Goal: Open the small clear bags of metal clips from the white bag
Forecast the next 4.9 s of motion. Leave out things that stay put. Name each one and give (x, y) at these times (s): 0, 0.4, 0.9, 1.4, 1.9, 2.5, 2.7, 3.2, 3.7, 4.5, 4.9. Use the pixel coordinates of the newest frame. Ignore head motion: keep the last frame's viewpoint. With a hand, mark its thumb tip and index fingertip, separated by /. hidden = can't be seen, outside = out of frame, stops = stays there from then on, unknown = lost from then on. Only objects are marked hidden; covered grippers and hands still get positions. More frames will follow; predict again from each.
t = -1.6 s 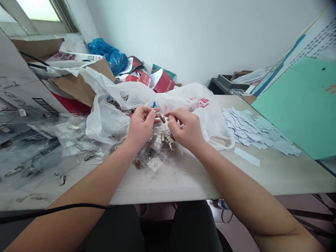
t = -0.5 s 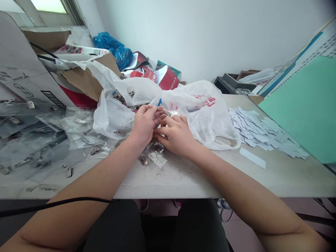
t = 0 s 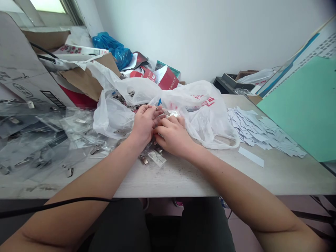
clear plastic sleeve: (172, 114) (172, 113) (166, 111) (169, 111) (168, 111) (171, 111) stops
left hand: (157, 107)/(151, 109) (158, 107)/(151, 109) (161, 104)/(157, 109) (169, 107)/(164, 112) (168, 108)/(164, 112) (165, 108)/(160, 112) (164, 109)/(159, 111) (164, 110)/(160, 112) (164, 110)/(162, 113) (168, 108)/(163, 112) (169, 108)/(164, 113)
right hand: (157, 134)/(155, 136) (156, 135)/(155, 137) (169, 115)/(168, 116) (173, 112)/(174, 114) (173, 113)/(174, 115) (172, 114)/(174, 113) (173, 113)/(167, 112) (172, 115)/(170, 116) (173, 114)/(173, 115) stops

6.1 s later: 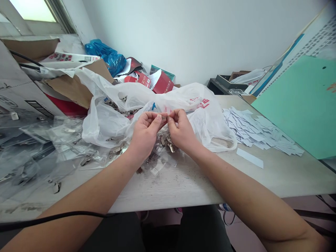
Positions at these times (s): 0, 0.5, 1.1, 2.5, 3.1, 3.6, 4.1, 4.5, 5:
clear plastic sleeve: (165, 114) (164, 114) (164, 114) (165, 114) (166, 112) (235, 98) (250, 97) (220, 99) (156, 116)
metal clip: (164, 115) (164, 115) (163, 116) (163, 114) (166, 112) (237, 99) (246, 103) stops
left hand: (164, 113)/(159, 118) (161, 114)/(157, 118) (162, 113)/(157, 119) (158, 112)/(154, 117) (163, 110)/(161, 114) (158, 108)/(158, 115) (160, 110)/(158, 116) (134, 107)/(134, 108) (136, 121)/(134, 119)
right hand: (169, 118)/(170, 118) (168, 118)/(170, 117) (168, 118)/(169, 118) (167, 117)/(167, 113) (172, 116)/(166, 108) (235, 98)/(235, 97) (265, 82)/(264, 83) (233, 87)/(230, 83) (170, 119)/(163, 118)

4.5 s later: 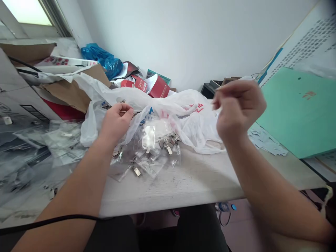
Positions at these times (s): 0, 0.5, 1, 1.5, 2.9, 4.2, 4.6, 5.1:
clear plastic sleeve: (211, 106) (154, 120) (149, 126) (147, 121) (151, 122) (160, 120) (157, 121) (155, 120)
metal clip: hidden hidden hidden (133, 112) (125, 111) (158, 119) (165, 129) (162, 130)
left hand: (132, 111)/(132, 113) (133, 125)/(130, 122) (128, 122)/(127, 120) (137, 109)/(134, 113) (138, 107)/(130, 111) (150, 124)/(156, 112) (148, 125)/(155, 109) (151, 125)/(152, 109)
right hand: (222, 96)/(219, 93) (167, 123)/(160, 122) (148, 134)/(150, 124) (155, 123)/(152, 121) (159, 115)/(158, 117) (154, 121)/(158, 129) (155, 114)/(158, 122) (156, 113)/(165, 119)

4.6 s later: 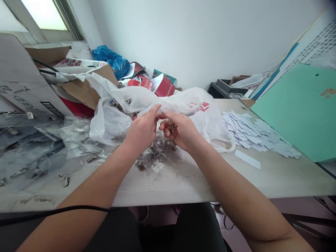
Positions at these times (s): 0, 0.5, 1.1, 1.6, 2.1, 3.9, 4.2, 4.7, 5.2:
clear plastic sleeve: (162, 118) (161, 117) (162, 115) (162, 116) (164, 116) (161, 129) stops
metal clip: (170, 126) (167, 127) (166, 125) (166, 121) (164, 120) (160, 125) stops
clear plastic sleeve: hidden hidden hidden hidden hidden hidden hidden (240, 81) (182, 113)
left hand: (154, 121)/(161, 107) (156, 121)/(157, 107) (157, 120)/(160, 112) (152, 115)/(161, 111) (153, 116)/(164, 110) (134, 122)/(138, 117) (137, 124)/(138, 120) (137, 119)/(138, 118) (130, 109)/(131, 112)
right hand: (160, 111)/(163, 118) (161, 109)/(170, 116) (161, 108)/(167, 116) (163, 105)/(166, 114) (161, 111)/(168, 112) (183, 114)/(185, 112) (196, 106)/(192, 109) (257, 86)/(247, 93) (210, 93)/(199, 104)

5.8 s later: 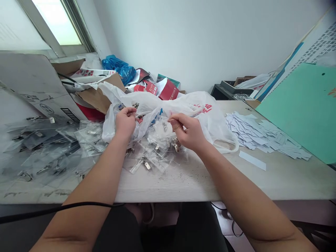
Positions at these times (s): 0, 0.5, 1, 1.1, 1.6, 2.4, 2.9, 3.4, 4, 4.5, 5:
clear plastic sleeve: (165, 122) (179, 117) (203, 102) (192, 106) (176, 118) (175, 118) (160, 123) (170, 121) (169, 120) (171, 112) (172, 111)
metal clip: hidden hidden hidden hidden hidden (140, 117) (154, 125) (163, 126) (167, 124) (176, 121) (177, 120)
left hand: (136, 113)/(136, 112) (175, 126)/(176, 124) (164, 119)/(164, 123) (146, 117)/(146, 123) (143, 123)/(140, 123) (137, 116)/(138, 117) (158, 108)/(155, 112) (168, 123)/(168, 113) (168, 121)/(167, 111) (160, 112)/(156, 107) (164, 118)/(162, 114)
right hand: (172, 121)/(169, 125) (200, 105)/(191, 110) (224, 93)/(212, 100) (215, 96)/(205, 103) (193, 107)/(187, 112) (192, 107)/(186, 113) (165, 124)/(162, 127) (171, 114)/(168, 119) (164, 119)/(167, 122) (178, 111)/(181, 114) (181, 111)/(183, 112)

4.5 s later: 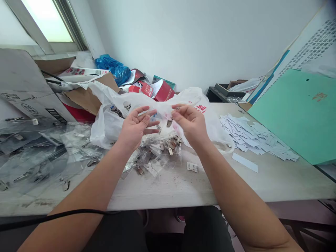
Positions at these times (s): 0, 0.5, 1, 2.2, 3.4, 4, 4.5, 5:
metal clip: (169, 123) (169, 122) (161, 123) (160, 122) (161, 123) (160, 126) (161, 126) (161, 122)
left hand: (153, 114)/(149, 109) (157, 120)/(155, 116) (161, 125)/(163, 120) (160, 126)/(161, 132) (161, 123)/(164, 120) (156, 126)/(154, 108) (158, 127)/(164, 116) (156, 127)/(163, 119)
right hand: (171, 114)/(175, 116) (173, 114)/(176, 114) (160, 127)/(164, 130) (161, 119)/(169, 121) (163, 122)/(171, 121) (162, 122)/(169, 122) (163, 122)/(170, 123) (162, 117)/(172, 120)

